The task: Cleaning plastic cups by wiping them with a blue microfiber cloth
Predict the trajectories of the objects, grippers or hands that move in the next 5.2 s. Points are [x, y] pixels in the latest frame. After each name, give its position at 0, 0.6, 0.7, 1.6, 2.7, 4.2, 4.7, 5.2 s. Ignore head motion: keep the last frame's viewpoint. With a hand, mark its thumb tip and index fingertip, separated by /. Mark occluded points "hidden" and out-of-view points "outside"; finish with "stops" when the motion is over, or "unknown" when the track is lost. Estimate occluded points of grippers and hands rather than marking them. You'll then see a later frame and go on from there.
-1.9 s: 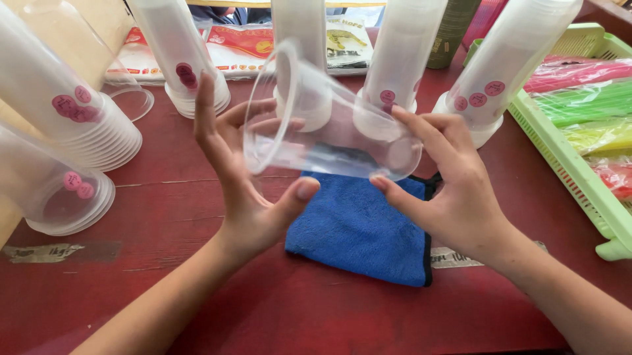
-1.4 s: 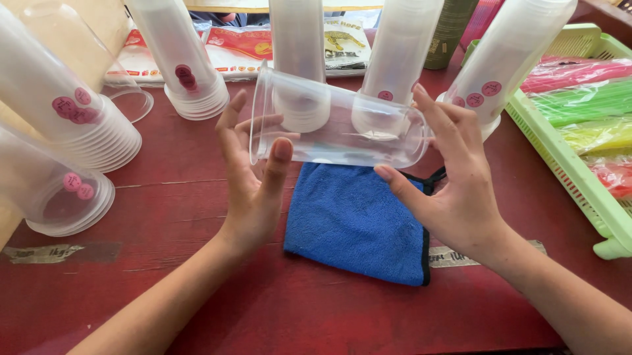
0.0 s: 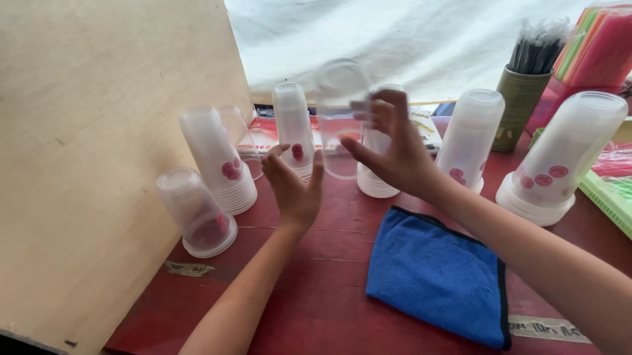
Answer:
clear plastic cup with pink sticker: [344, 118] [285, 39] [282, 63] [291, 118] [311, 121] stops
clear plastic cup with pink sticker: [469, 136] [469, 136] [469, 136] [469, 136] [469, 136] [487, 149] [479, 151] [495, 147]
stack of clear plastic cups: [467, 144] [467, 144] [467, 144] [467, 144] [467, 144] [486, 156] [479, 158] [492, 155]
left hand: [321, 153]/[289, 147] [309, 160]/[276, 141] [308, 168]/[276, 146] [311, 173]/[267, 154] [334, 151]/[290, 115] [482, 217]/[456, 168] [483, 219]/[452, 157] [480, 210]/[449, 159]
right hand: [338, 144]/[372, 95] [276, 58]/[308, 27] [275, 79]/[302, 48] [292, 130]/[301, 104] [393, 157]/[395, 111] [465, 198]/[494, 167] [470, 196]/[493, 168] [483, 190]/[490, 171]

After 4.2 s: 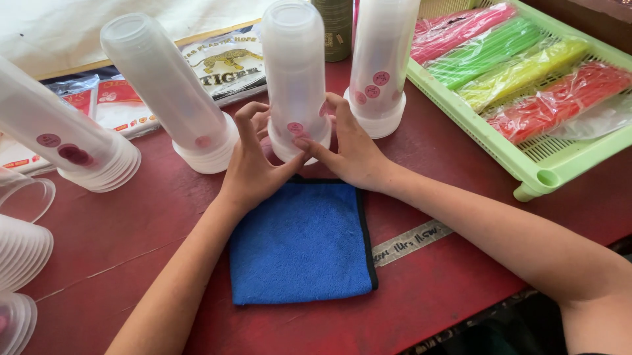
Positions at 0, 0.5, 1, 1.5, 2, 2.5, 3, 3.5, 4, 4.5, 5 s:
clear plastic cup with pink sticker: [295, 74] [288, 79] [304, 68] [339, 65] [327, 67] [349, 34] [356, 79] [307, 127] [298, 100] [304, 87] [319, 110]
stack of clear plastic cups: [296, 84] [289, 89] [304, 80] [334, 77] [323, 79] [322, 84] [300, 79] [287, 73] [289, 64] stops
left hand: [318, 156]/[272, 109] [319, 159]/[262, 96] [312, 150]/[263, 98] [334, 158]/[289, 104] [324, 151]/[273, 91] [311, 160]/[270, 91] [311, 146]/[266, 97] [314, 138]/[269, 115] [299, 133]/[257, 96] [276, 93]/[280, 86] [219, 139]/[283, 47]
right hand: [293, 143]/[314, 92] [296, 138]/[310, 95] [308, 126]/[312, 98] [314, 115]/[316, 98] [309, 95]/[311, 96] [330, 76]/[348, 19] [357, 168]/[323, 89] [342, 180]/[307, 127] [324, 154]/[307, 102] [322, 143]/[306, 87] [371, 117]/[334, 34]

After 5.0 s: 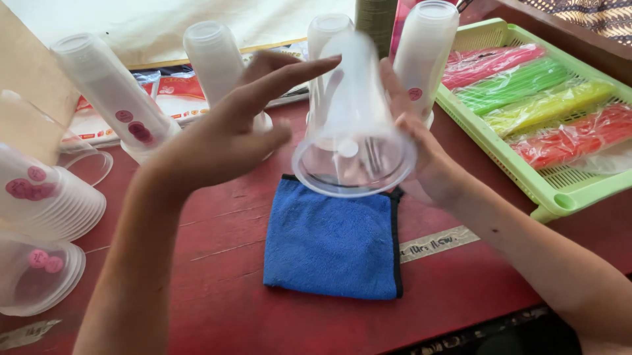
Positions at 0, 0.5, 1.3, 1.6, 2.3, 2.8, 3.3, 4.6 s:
clear plastic cup with pink sticker: [354, 118] [298, 137] [215, 200] [244, 204] [244, 210] [249, 214] [237, 210] [228, 207]
blue microfiber cloth: [333, 239] [333, 239] [342, 252] [353, 252] [352, 228] [340, 229] [340, 220] [343, 209]
left hand: [270, 131]/[335, 61] [313, 132]/[258, 124] [161, 153]/[242, 160] [203, 167]/[255, 175] [204, 166]/[255, 178] [206, 170]/[260, 180] [189, 166]/[252, 177] [179, 169]/[234, 179]
right hand: [403, 123]/[375, 56] [315, 215]/[287, 183] [301, 287]/[282, 236] [304, 277]/[273, 229] [309, 220]/[311, 209] [301, 246]/[289, 217] [309, 229]/[291, 176] [314, 242]/[281, 191]

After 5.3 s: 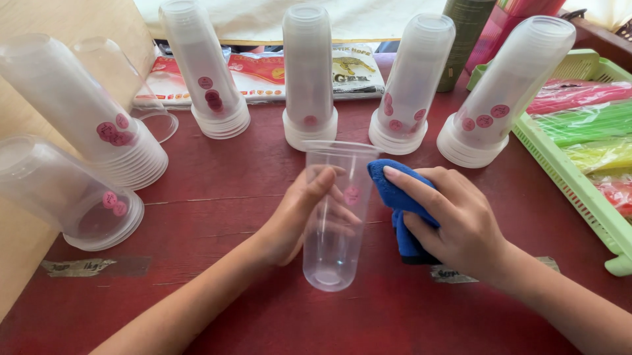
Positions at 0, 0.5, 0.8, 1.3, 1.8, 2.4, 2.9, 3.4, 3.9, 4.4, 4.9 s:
clear plastic cup with pink sticker: [336, 217] [332, 216] [326, 206] [333, 215] [334, 215] [336, 214] [334, 211] [334, 210] [339, 211] [338, 215] [333, 209]
blue microfiber cloth: [413, 212] [420, 238] [413, 268] [435, 228] [426, 235] [423, 235] [424, 227] [404, 260] [429, 224] [426, 229] [411, 257]
left hand: [330, 173]/[344, 173] [310, 166]/[339, 174] [307, 160]/[327, 166] [316, 166]/[346, 176] [316, 168]/[346, 177] [312, 170]/[348, 173] [315, 168]/[338, 170] [314, 168]/[330, 173] [329, 176]/[351, 174] [332, 178]/[338, 183] [324, 172]/[331, 181]
right hand: [407, 206]/[394, 175] [389, 233]/[367, 195] [372, 289]/[336, 270] [393, 221]/[358, 207] [381, 229]/[357, 201] [384, 237]/[348, 228] [387, 219]/[362, 191] [369, 271]/[332, 276] [395, 212]/[359, 206] [387, 221]/[362, 192] [372, 263]/[340, 250]

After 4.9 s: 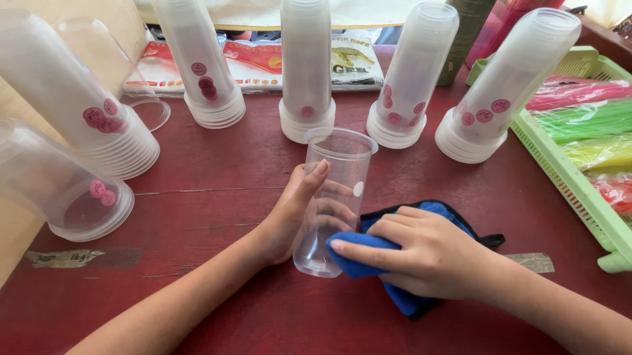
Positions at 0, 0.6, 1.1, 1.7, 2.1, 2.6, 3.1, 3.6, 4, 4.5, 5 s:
clear plastic cup with pink sticker: [331, 203] [335, 207] [341, 220] [337, 214] [331, 208] [332, 209] [337, 217] stops
blue microfiber cloth: [410, 253] [414, 254] [452, 210] [419, 249] [409, 269] [417, 244] [444, 213] [430, 230] [415, 258] [415, 259] [445, 210]
left hand: [323, 165]/[329, 174] [316, 162]/[344, 165] [340, 186]/[363, 177] [309, 163]/[353, 169] [312, 158]/[349, 165] [303, 157]/[350, 171] [332, 173]/[342, 176] [336, 174]/[341, 189] [330, 171]/[340, 177] [327, 167]/[357, 169] [339, 175]/[352, 177]
right hand: [370, 259]/[338, 245] [374, 263]/[335, 262] [405, 193]/[390, 164] [374, 255]/[351, 232] [367, 296]/[338, 280] [376, 247]/[343, 245] [402, 197]/[380, 178] [384, 221]/[364, 193] [369, 265]/[341, 248] [369, 273]/[335, 260] [402, 188]/[388, 159]

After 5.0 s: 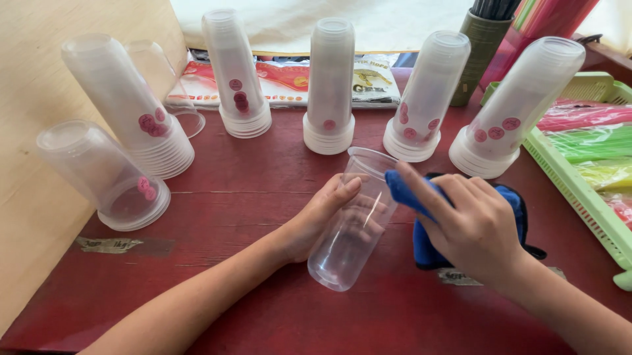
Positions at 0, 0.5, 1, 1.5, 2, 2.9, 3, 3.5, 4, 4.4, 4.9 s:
clear plastic cup with pink sticker: [355, 220] [356, 218] [352, 208] [352, 207] [360, 212] [349, 201] [349, 200] [354, 199] [359, 207] stops
blue microfiber cloth: [456, 217] [439, 228] [420, 260] [421, 264] [443, 230] [435, 225] [434, 235] [433, 240] [464, 201] [455, 212] [423, 252]
left hand: [358, 181]/[369, 185] [340, 171]/[370, 180] [339, 165]/[352, 169] [333, 167]/[363, 172] [354, 174]/[368, 173] [329, 154]/[356, 172] [327, 163]/[334, 160] [344, 156]/[372, 179] [357, 174]/[368, 173] [346, 170]/[357, 170] [350, 177]/[358, 170]
right hand: [416, 195]/[403, 167] [400, 215]/[393, 183] [374, 270]/[354, 251] [377, 276]/[352, 261] [388, 226]/[372, 205] [383, 216]/[362, 193] [380, 229]/[356, 207] [378, 257]/[351, 242] [404, 194]/[379, 175] [393, 209]/[370, 185] [398, 257]/[398, 206]

